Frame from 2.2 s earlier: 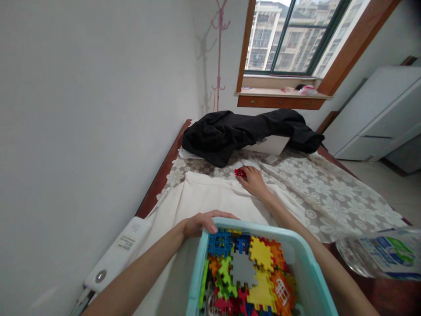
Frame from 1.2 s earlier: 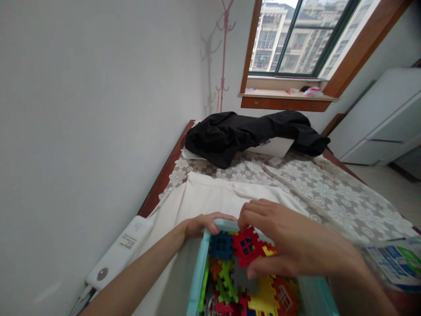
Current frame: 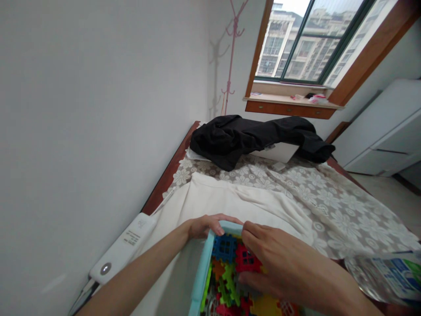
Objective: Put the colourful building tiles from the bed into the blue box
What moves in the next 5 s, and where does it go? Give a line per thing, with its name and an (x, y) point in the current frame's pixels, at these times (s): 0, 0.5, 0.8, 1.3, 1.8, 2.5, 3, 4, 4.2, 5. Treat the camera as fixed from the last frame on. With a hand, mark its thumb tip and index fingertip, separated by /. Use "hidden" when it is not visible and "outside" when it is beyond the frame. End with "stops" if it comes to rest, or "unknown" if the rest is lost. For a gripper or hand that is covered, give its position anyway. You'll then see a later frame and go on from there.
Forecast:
red building tile: (248, 259) (251, 267) (251, 266) (248, 263) (246, 262) (244, 261) (239, 255) hidden hidden (243, 194)
blue building tile: (224, 248) (224, 248) (224, 248) (224, 248) (224, 248) (224, 248) (225, 245) (224, 244) (225, 244) (229, 188)
left hand: (218, 237)/(241, 229) (220, 237)/(246, 231) (220, 237)/(247, 230) (221, 237)/(247, 231) (220, 238)/(247, 230) (222, 240)/(249, 223) (221, 239)/(248, 228) (223, 239)/(248, 230) (222, 238)/(246, 230) (226, 192)/(227, 194)
right hand: (243, 277)/(242, 254) (255, 292)/(251, 264) (255, 289)/(251, 267) (250, 277)/(247, 263) (249, 273)/(248, 264) (247, 268)/(248, 263) (243, 261)/(245, 262) (247, 251)/(241, 255) (247, 246)/(241, 250) (238, 191)/(237, 191)

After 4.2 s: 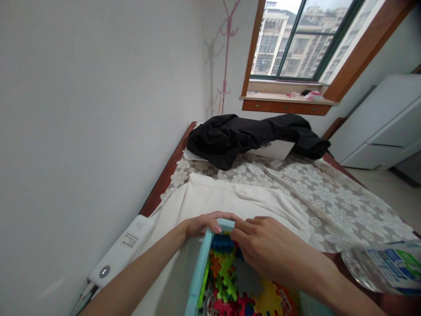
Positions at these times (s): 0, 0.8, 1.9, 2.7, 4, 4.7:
red building tile: hidden (240, 193) (235, 187) stops
blue building tile: (222, 242) (226, 187) (230, 177) (230, 176) (233, 176) (233, 175)
left hand: (219, 237)/(242, 228) (222, 191)/(224, 193) (234, 181)/(231, 179) (233, 182)/(228, 176) (234, 182)/(230, 182) (231, 183)/(228, 182)
right hand: (243, 244)/(237, 248) (235, 189)/(234, 190) (234, 187)/(232, 179) (233, 188)/(231, 179) (237, 181)/(237, 185) (239, 181)/(238, 184)

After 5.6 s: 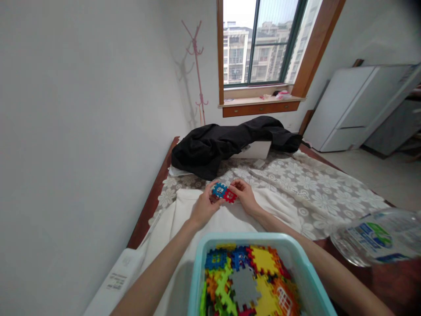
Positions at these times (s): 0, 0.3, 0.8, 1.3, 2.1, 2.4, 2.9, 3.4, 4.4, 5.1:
red building tile: (230, 196) (232, 196) (229, 186) (232, 186) (226, 195) (229, 193) (230, 193) (227, 190) stops
left hand: (224, 200)/(219, 184) (225, 202)/(219, 184) (221, 193)/(213, 182) (214, 190)/(214, 184) (220, 192)/(219, 187) (220, 193)/(220, 188) (216, 191)/(219, 187) (219, 192)/(215, 184) (219, 191)/(215, 187) (217, 189)/(218, 184)
right hand: (229, 187)/(232, 187) (229, 186)/(232, 185) (228, 189)/(232, 183) (232, 185)/(233, 181) (224, 193)/(225, 190) (225, 192)/(226, 188) (225, 192)/(226, 189) (223, 199)/(223, 184) (223, 199)/(224, 187) (226, 192)/(226, 188)

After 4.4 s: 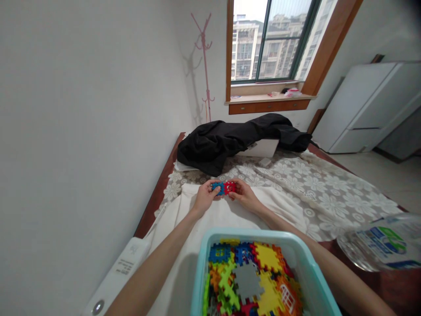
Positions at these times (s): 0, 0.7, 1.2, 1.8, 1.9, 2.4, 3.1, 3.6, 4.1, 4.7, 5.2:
blue building tile: (218, 189) (220, 187) (219, 187) (224, 185) (223, 185) (222, 186) (224, 185) (226, 188) (228, 190) stops
left hand: (223, 187)/(220, 182) (222, 184)/(222, 180) (223, 186)/(224, 179) (225, 190)/(225, 179) (225, 190)/(225, 179) (224, 189)/(225, 179) (227, 191)/(225, 180) (229, 194)/(225, 182) (226, 189)/(223, 188) (226, 190)/(222, 191) (227, 191)/(223, 193)

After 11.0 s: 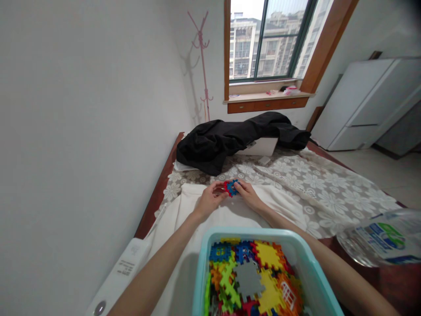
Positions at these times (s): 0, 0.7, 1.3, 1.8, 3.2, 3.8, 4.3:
red building tile: (227, 187) (223, 187) (222, 190) (222, 200) (224, 191) stops
left hand: (230, 193)/(226, 185) (230, 193)/(225, 185) (229, 193)/(224, 189) (227, 190)/(226, 191) stops
right hand: (234, 184)/(227, 185) (232, 186)/(227, 190) (231, 187)/(235, 197) (229, 190)/(235, 198) (233, 184)/(238, 195) stops

